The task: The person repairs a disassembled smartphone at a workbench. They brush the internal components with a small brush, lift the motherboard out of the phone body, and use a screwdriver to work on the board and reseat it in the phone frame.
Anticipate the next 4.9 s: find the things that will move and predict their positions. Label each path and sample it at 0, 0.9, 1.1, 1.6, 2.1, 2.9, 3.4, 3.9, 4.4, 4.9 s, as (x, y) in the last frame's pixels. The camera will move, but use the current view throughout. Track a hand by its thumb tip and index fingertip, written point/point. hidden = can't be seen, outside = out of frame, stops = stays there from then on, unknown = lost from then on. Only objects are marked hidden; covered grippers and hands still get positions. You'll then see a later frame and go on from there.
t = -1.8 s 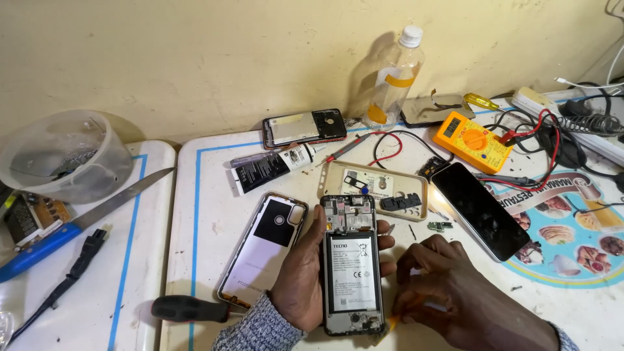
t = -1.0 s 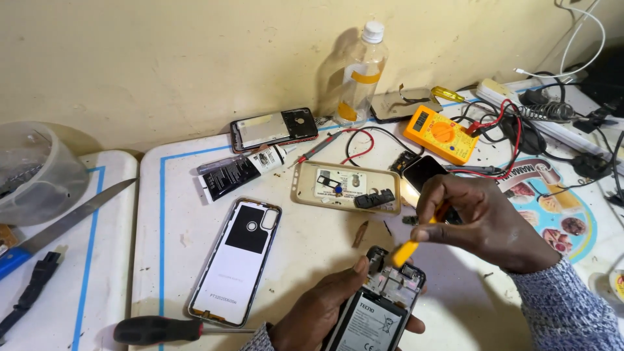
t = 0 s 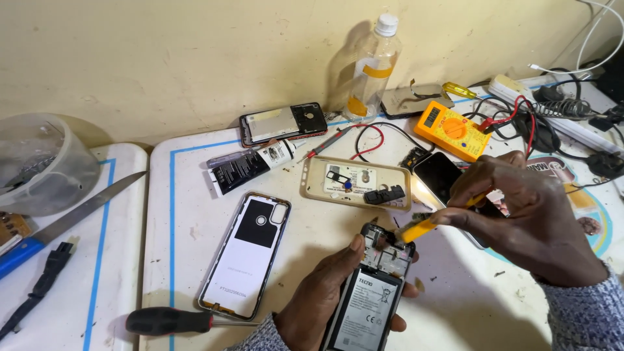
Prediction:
opened Tecno phone body with battery: (371, 294) (371, 295) (368, 289) (368, 289) (365, 279) (363, 283) (365, 288) (371, 289) (351, 277) (335, 266)
small yellow brush: (441, 218) (420, 222) (450, 191) (420, 219) (480, 192) (412, 252) stops
white smartphone with black screen and flashlight: (447, 185) (447, 185) (447, 185) (447, 185) (447, 185) (468, 189) (429, 232) (428, 241) (469, 195) (492, 208)
left hand: (359, 237)/(404, 252) (364, 238)/(406, 246) (354, 232)/(397, 229) (352, 230)/(404, 245) (342, 222)/(402, 230) (341, 228)/(361, 239) (342, 230)/(384, 228) (346, 232)/(383, 232) (324, 219)/(381, 225) (301, 212)/(356, 209)
right hand: (441, 222)/(454, 206) (411, 228)/(430, 224) (445, 194)/(478, 190) (414, 224)/(439, 222) (478, 191)/(492, 192) (464, 210)/(470, 171) (446, 216)/(445, 240) (437, 220)/(423, 248) (501, 203)/(486, 188) (493, 242)/(482, 190)

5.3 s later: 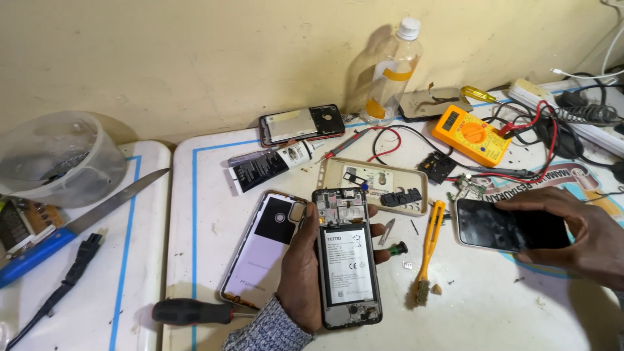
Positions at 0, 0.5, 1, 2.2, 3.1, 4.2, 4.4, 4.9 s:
opened Tecno phone body with battery: (347, 256) (349, 258) (352, 254) (351, 253) (356, 259) (361, 268) stops
white smartphone with black screen and flashlight: (511, 227) (508, 252) (506, 258) stops
green phone motherboard: (472, 188) (472, 188) (468, 187) (488, 174) (584, 154) (360, 214) (365, 214) (367, 215)
left hand: (312, 206)/(363, 202) (316, 206)/(364, 202) (322, 201)/(376, 206) (325, 202)/(367, 205) (329, 207)/(376, 208) (359, 226)/(378, 213) (353, 228)/(368, 231) (363, 227)/(379, 222)
right hand: (518, 256)/(500, 204) (517, 277)/(498, 226) (467, 208)/(472, 184) (502, 179)/(512, 165) (565, 150)/(565, 125) (398, 213)/(396, 194) (401, 216)/(403, 200) (402, 208)/(400, 195)

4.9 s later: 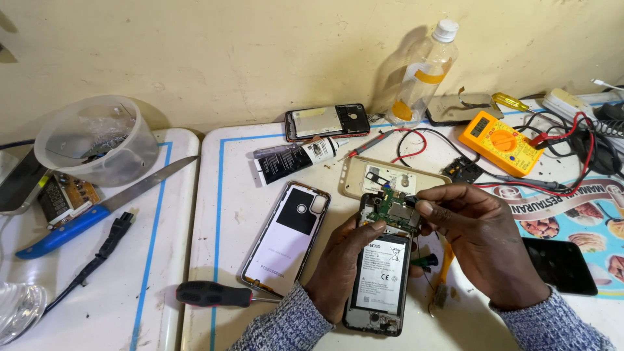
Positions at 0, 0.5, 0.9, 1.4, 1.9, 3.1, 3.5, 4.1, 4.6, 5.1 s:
opened Tecno phone body with battery: (381, 266) (382, 268) (374, 257) (374, 258) (383, 268) (380, 276) (384, 277) (382, 277) (368, 263) (356, 251)
green phone motherboard: (394, 212) (388, 214) (371, 205) (372, 207) (383, 219) (374, 219) (385, 223) (383, 226) (355, 213) (334, 204)
left hand: (385, 225)/(400, 222) (378, 217)/(396, 215) (361, 209)/(385, 212) (362, 206)/(381, 217) (374, 213)/(394, 201) (381, 221)/(402, 216) (390, 220)/(406, 212) (387, 222)/(403, 206) (363, 213)/(372, 205) (343, 202)/(352, 201)
right hand: (424, 210)/(423, 197) (417, 206)/(420, 204) (407, 228)/(407, 213) (401, 240)/(404, 242) (408, 209)/(403, 204) (397, 221)/(384, 211) (410, 219)/(401, 211) (404, 218)/(404, 210) (409, 233)/(408, 234) (391, 262)/(394, 257)

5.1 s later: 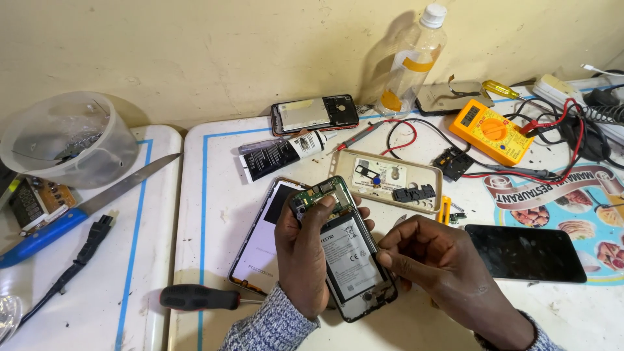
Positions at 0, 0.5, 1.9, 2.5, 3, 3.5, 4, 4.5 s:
green phone motherboard: (320, 202) (313, 200) (311, 199) (315, 203) (328, 205) (334, 198) (328, 193) (341, 207)
green precision screwdriver: (414, 274) (414, 274) (414, 274) (414, 274) (414, 274) (414, 274) (450, 218) (458, 193)
left hand: (329, 199)/(339, 198) (324, 196)/(328, 198) (351, 207)/(330, 192) (356, 213)/(338, 197) (371, 229)/(340, 194) (365, 222)/(333, 197) (357, 216)/(357, 190) (372, 233)/(366, 198)
right hand: (380, 258)/(384, 253) (378, 258)/(382, 256) (386, 261)/(383, 260) (380, 250)/(378, 251) (382, 255)/(377, 266) (423, 250)/(413, 243) (458, 233)/(457, 223) (458, 197)/(458, 195)

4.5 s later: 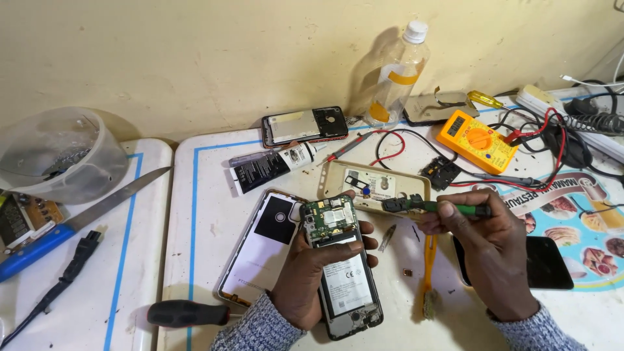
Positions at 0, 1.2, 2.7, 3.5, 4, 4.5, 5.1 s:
opened Tecno phone body with battery: (341, 267) (356, 280) (368, 290) (367, 289) stops
green phone motherboard: (330, 219) (357, 230) (364, 236) (372, 238) (366, 234) stops
green precision screwdriver: (439, 207) (394, 210) (399, 219) (466, 202) (423, 252) (422, 265) (425, 267)
left hand: (360, 245)/(355, 210) (360, 229)/(371, 198) (368, 236)/(384, 219) (375, 240)/(383, 219) (373, 240)/(380, 214) stops
right hand: (444, 208)/(444, 205) (382, 226)/(382, 206) (373, 224)/(378, 220) (484, 197)/(468, 192) (385, 234)/(378, 218) (390, 239)/(379, 234) (394, 238)/(382, 227)

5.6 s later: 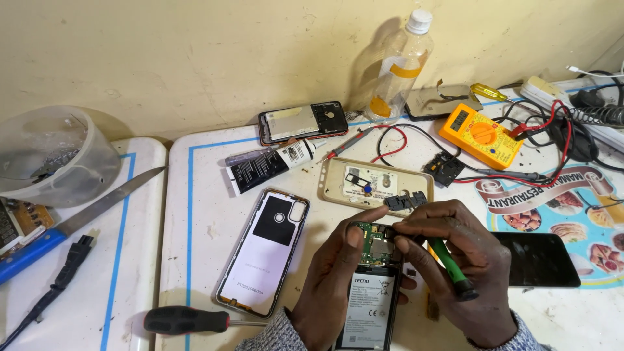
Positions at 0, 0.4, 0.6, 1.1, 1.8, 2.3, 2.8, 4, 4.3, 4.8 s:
green precision screwdriver: (446, 259) (465, 247) (493, 214) (483, 212) (474, 213) (484, 210) (447, 264) (440, 265) (438, 280) (448, 270)
left hand: (356, 229)/(387, 209) (350, 225)/(383, 201) (348, 225)/(386, 206) (347, 221)/(390, 208) (356, 223)/(390, 208) (383, 244)/(391, 213) (383, 246)/(396, 211) (380, 249)/(393, 214) (375, 236)/(398, 221) (376, 238)/(397, 221)
right hand: (401, 238)/(400, 226) (428, 230)/(421, 214) (462, 212)/(448, 178) (453, 212)/(434, 214) (447, 216)/(429, 218) (461, 208)/(440, 208) (401, 240)/(397, 228) (392, 240)/(392, 236) (393, 247)/(387, 242) (400, 239)/(400, 233)

